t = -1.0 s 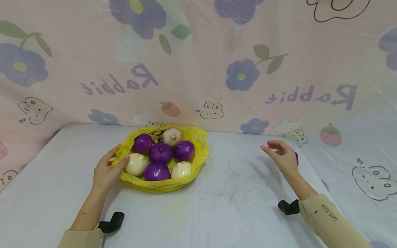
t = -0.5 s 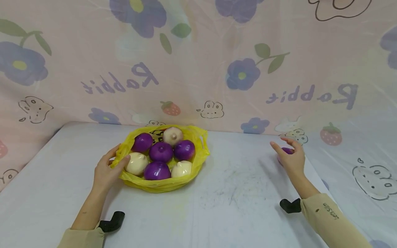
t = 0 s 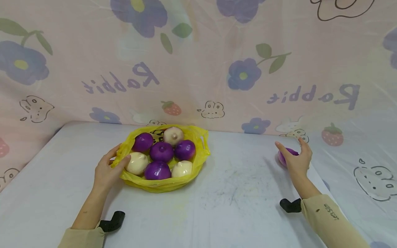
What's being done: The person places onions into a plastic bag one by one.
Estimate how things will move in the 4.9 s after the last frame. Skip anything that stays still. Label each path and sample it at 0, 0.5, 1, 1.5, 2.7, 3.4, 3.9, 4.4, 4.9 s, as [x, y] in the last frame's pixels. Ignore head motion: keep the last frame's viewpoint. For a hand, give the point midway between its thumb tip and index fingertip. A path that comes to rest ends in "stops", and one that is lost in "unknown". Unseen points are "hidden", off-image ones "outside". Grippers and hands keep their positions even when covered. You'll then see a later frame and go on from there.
purple onion: [287, 156] [288, 157] [287, 157] [283, 150] [259, 143] [246, 140] [231, 138] [216, 138] [201, 141]
right hand: [293, 140] [294, 148] [293, 151] [288, 145] [261, 140] [247, 137] [231, 135] [217, 136] [201, 139]

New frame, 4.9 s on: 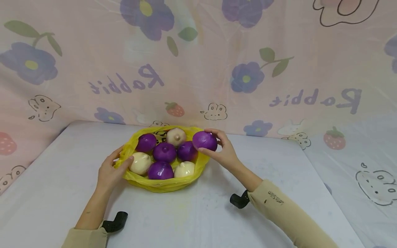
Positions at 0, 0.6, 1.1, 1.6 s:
purple onion: [205, 142] [188, 148] [177, 151] [174, 154]
right hand: [204, 140] [186, 144] [174, 149] [172, 154]

